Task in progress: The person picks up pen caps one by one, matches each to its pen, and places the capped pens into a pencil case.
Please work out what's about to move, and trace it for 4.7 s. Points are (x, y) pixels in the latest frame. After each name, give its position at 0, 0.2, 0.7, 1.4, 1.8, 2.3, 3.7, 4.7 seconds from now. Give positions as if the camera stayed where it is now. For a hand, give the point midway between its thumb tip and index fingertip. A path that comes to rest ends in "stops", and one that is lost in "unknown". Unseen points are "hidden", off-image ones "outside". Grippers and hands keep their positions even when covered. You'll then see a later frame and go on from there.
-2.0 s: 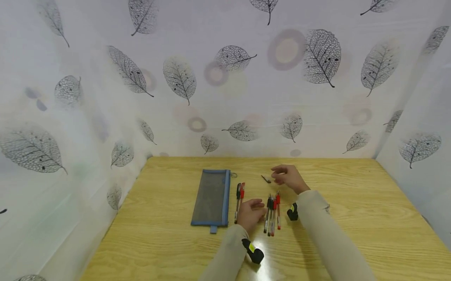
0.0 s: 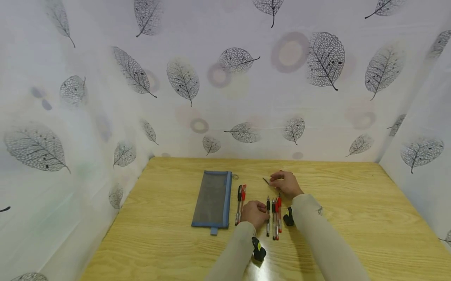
black gel pen: (268, 217) (268, 217) (268, 218) (266, 218) (265, 217) (264, 217) (257, 218) (257, 220)
black pen cap: (267, 182) (267, 181) (267, 182) (266, 183) (267, 182) (270, 181) (272, 189) (267, 196)

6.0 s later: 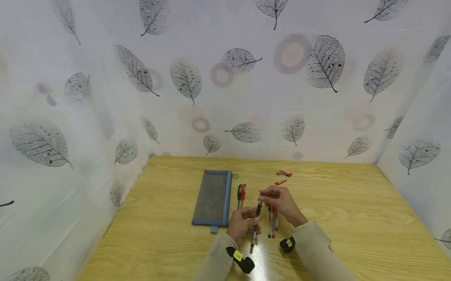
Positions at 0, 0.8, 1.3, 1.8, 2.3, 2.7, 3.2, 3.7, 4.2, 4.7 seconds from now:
black gel pen: (256, 222) (258, 223) (258, 223) (258, 221) (258, 215) (255, 210) (250, 206) (246, 203) (245, 199) (247, 197)
black pen cap: (261, 197) (261, 200) (261, 200) (261, 197) (259, 194) (256, 190) (251, 188) stops
left hand: (260, 215) (262, 218) (262, 218) (261, 213) (259, 209) (255, 207) (250, 205) (247, 204) (246, 201) (249, 201)
right hand: (260, 196) (260, 200) (261, 199) (259, 194) (258, 191) (255, 188) (250, 185) stops

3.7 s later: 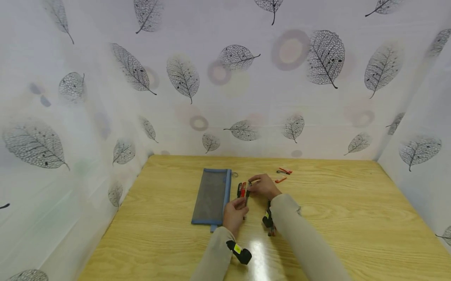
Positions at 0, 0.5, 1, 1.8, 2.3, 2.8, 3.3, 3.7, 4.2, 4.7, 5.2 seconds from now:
left hand: (247, 203) (245, 200) (249, 200) (263, 205) (266, 207) (266, 210) stops
right hand: (248, 186) (246, 186) (249, 185) (268, 173) (282, 170) (286, 171) (286, 172) stops

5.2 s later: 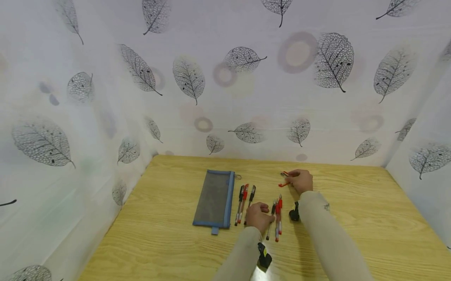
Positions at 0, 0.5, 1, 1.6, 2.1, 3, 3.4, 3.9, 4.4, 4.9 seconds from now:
black gel pen: (271, 219) (271, 220) (270, 221) (270, 221) (269, 223) (265, 225) stops
black pen cap: (286, 175) (287, 175) (290, 175) (295, 176) (296, 179) (294, 187) (287, 195) (280, 199) (273, 199) (271, 200)
right hand: (287, 177) (288, 178) (290, 176) (294, 178) (295, 183) (292, 186) (288, 191) (281, 195) (275, 193) (272, 194)

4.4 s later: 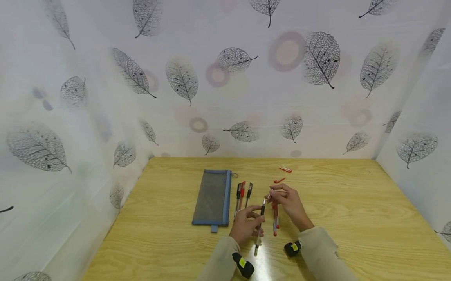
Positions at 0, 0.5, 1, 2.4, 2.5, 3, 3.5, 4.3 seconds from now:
right hand: (271, 189) (268, 190) (265, 192) (264, 196) (264, 196) (263, 194) stops

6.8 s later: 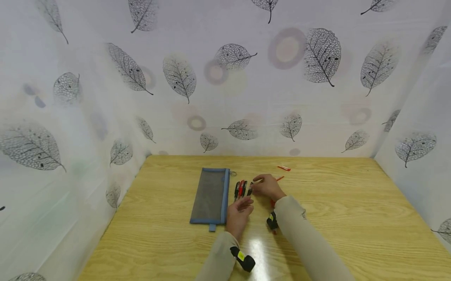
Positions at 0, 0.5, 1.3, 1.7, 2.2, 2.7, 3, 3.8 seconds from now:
left hand: (252, 202) (259, 204) (267, 207) (270, 207) (272, 207) stops
right hand: (252, 185) (258, 180) (276, 174) (280, 177) (279, 178) (280, 180) stops

